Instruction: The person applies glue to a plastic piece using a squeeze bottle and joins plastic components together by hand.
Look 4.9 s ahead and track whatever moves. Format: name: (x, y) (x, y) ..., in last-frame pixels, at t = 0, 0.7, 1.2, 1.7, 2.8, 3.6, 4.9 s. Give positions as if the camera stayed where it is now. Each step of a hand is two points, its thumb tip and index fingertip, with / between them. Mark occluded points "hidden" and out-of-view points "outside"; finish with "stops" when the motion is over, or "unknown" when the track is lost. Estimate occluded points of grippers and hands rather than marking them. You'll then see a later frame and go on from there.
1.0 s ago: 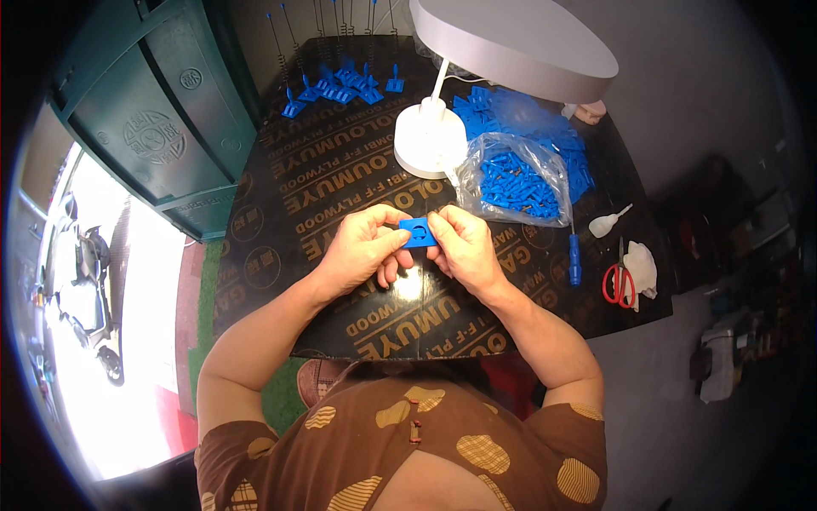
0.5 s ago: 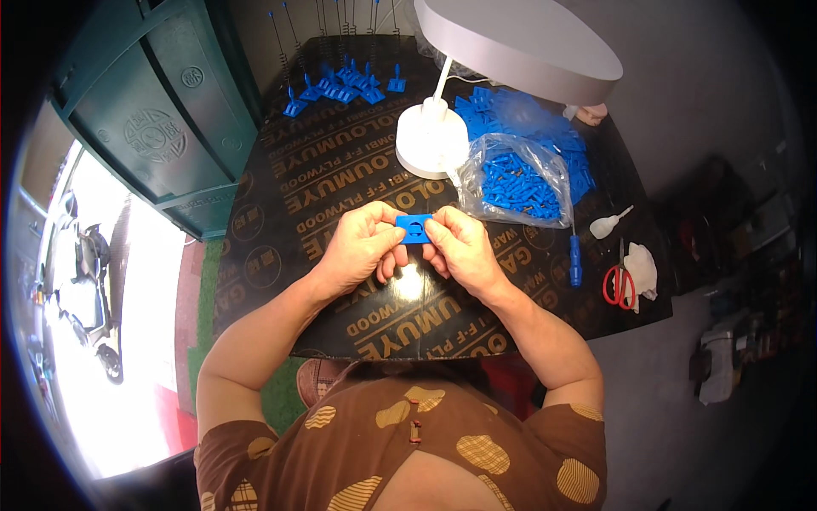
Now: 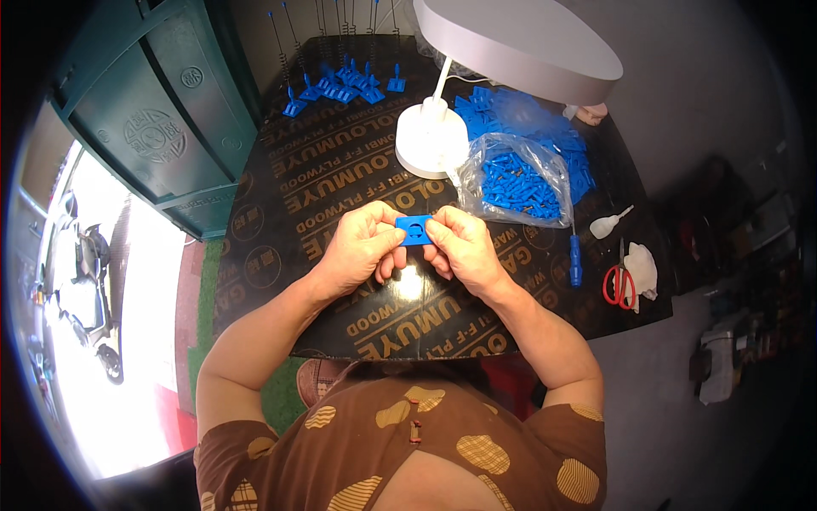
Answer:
blue square plastic piece: (414, 230) (413, 230) (415, 230) (414, 232) (409, 235) (403, 226) (375, 225)
left hand: (402, 229)/(404, 228) (403, 229)/(405, 229) (403, 232)/(405, 227) (398, 222)/(403, 229) (393, 214)/(404, 234) (400, 224)/(395, 228) (388, 228)/(363, 222)

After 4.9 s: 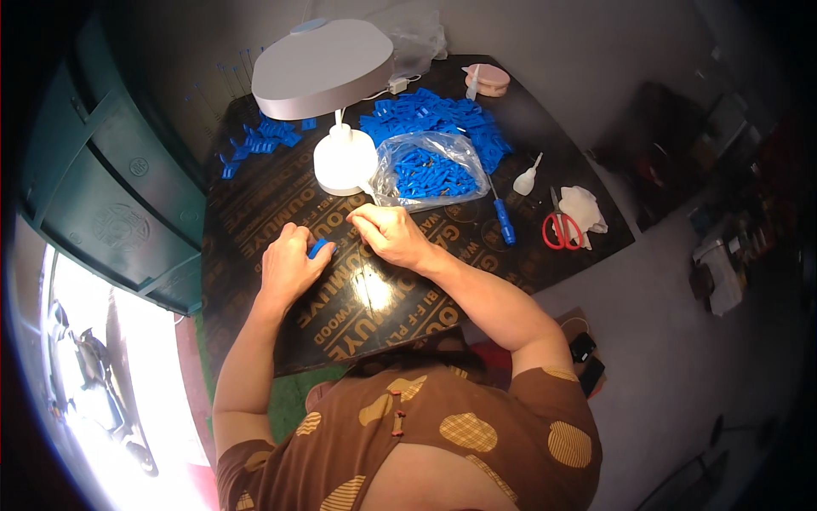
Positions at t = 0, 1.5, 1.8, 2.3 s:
left hand: (328, 247)/(308, 249) (332, 237)/(323, 236) (374, 252)/(363, 247) (410, 250)/(406, 246)
right hand: (355, 218)/(350, 217) (363, 241)/(356, 227) (452, 246)/(447, 235) (569, 179)/(559, 178)

